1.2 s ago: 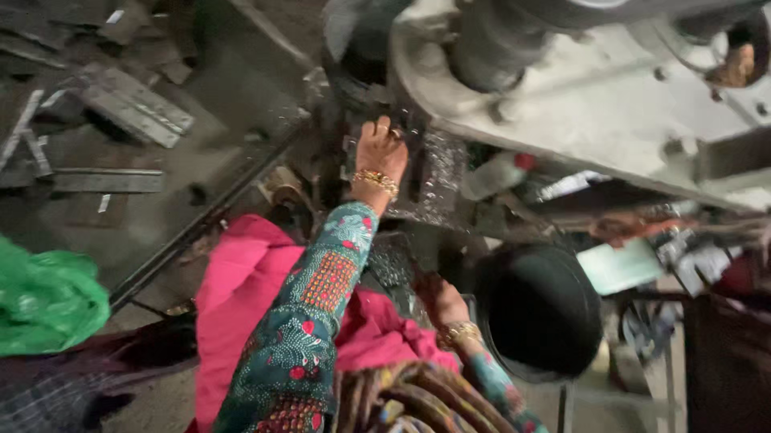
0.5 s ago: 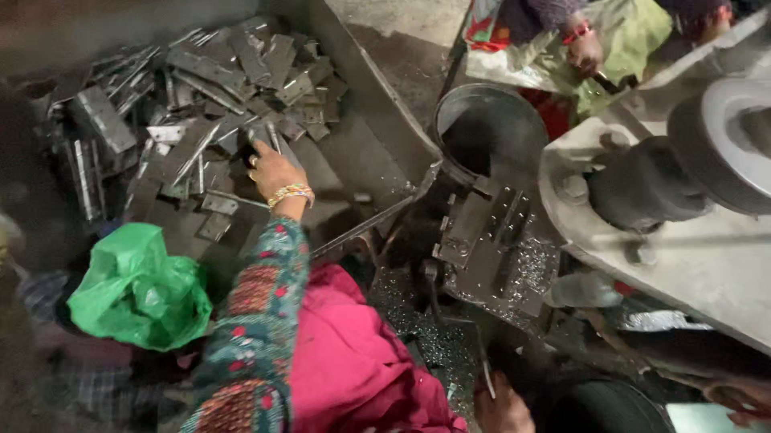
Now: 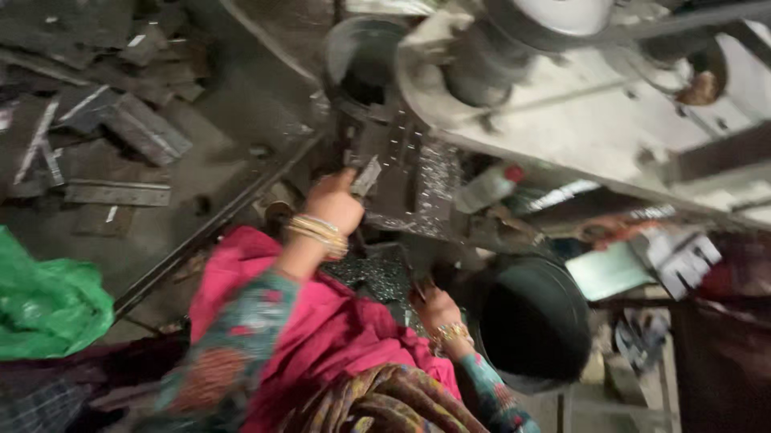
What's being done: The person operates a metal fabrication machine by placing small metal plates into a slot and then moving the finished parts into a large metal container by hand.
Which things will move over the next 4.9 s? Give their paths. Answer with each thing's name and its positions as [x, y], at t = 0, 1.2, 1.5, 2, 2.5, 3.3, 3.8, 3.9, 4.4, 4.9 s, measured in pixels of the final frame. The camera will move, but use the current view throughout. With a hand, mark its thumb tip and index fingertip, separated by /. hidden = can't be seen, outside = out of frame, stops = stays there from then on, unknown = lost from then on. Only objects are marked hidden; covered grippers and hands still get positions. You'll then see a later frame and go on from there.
steel hinge plate: [365, 177] [394, 174] [396, 164] [395, 168] [397, 154] [402, 189] [401, 175] [388, 187] [396, 173] [394, 165]
metal machine lever handle: [413, 278] [416, 275] [418, 238] [412, 274] [415, 268] [426, 237] [432, 242] [427, 241] [417, 276] [417, 285]
left hand: [348, 196]/[350, 173] [389, 201]/[390, 180] [394, 192]/[390, 181] [394, 192]/[393, 176] [396, 175]/[392, 167] [386, 228]/[386, 199] [402, 193]/[394, 191] [384, 212]/[381, 201] [388, 203]/[387, 195] [396, 197]/[393, 192]
right hand: [411, 293]/[420, 288] [413, 288]/[421, 283] [416, 251]/[426, 244] [410, 286]/[424, 282] [421, 281]/[430, 277] [419, 244]/[437, 231] [421, 243]/[438, 233] [417, 248]/[439, 235] [411, 290]/[413, 288] [409, 296]/[421, 289]

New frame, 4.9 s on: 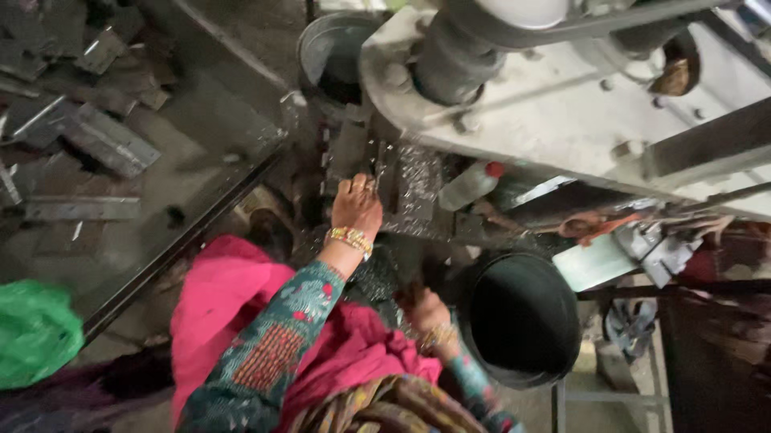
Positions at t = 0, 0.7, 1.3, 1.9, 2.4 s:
steel hinge plate: [372, 166] [374, 142] hidden hidden hidden
steel hinge plate: [112, 142] [112, 142] [112, 142] [117, 153] [344, 187]
metal machine lever handle: [405, 286] [404, 247] [420, 245] [418, 243] [404, 241]
left hand: [376, 199]/[373, 194] [375, 167]/[371, 168] [383, 176]/[383, 167] [146, 175]/[89, 169] [331, 195]/[326, 164]
right hand: [397, 299]/[410, 290] [406, 266]/[421, 260] [417, 254]/[438, 238] [415, 254]/[433, 237] [407, 245]/[420, 234]

